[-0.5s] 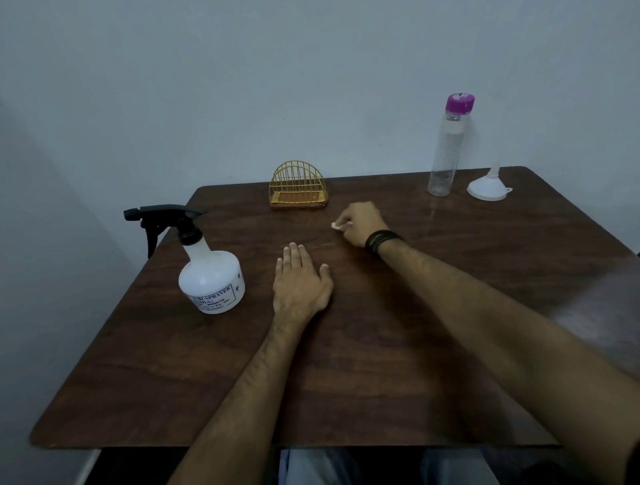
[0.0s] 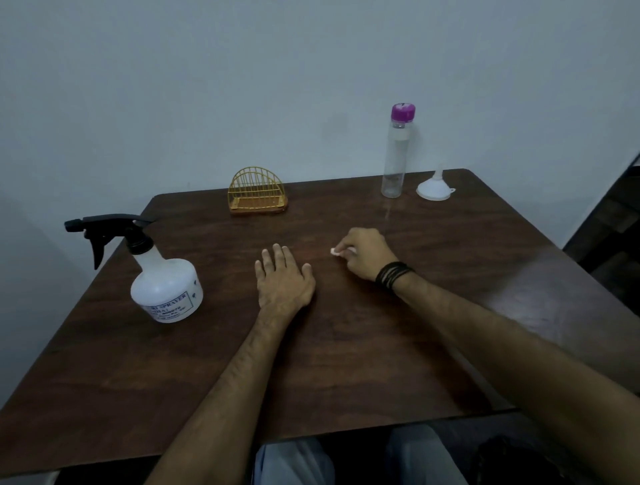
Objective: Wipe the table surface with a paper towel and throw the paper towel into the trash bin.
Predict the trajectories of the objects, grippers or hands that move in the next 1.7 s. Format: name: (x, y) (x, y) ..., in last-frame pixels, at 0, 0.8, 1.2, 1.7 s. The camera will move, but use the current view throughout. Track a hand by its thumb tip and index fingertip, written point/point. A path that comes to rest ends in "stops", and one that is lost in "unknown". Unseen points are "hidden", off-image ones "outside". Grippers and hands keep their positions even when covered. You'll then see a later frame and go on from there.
crumpled white paper towel: (339, 252) (399, 241) (413, 246) outside
left hand: (306, 265)/(281, 247) (367, 261)/(351, 240) (393, 256)/(377, 235) (610, 333)/(597, 295)
right hand: (344, 252)/(336, 250) (403, 236)/(393, 227) (411, 241)/(411, 228) (633, 307)/(638, 299)

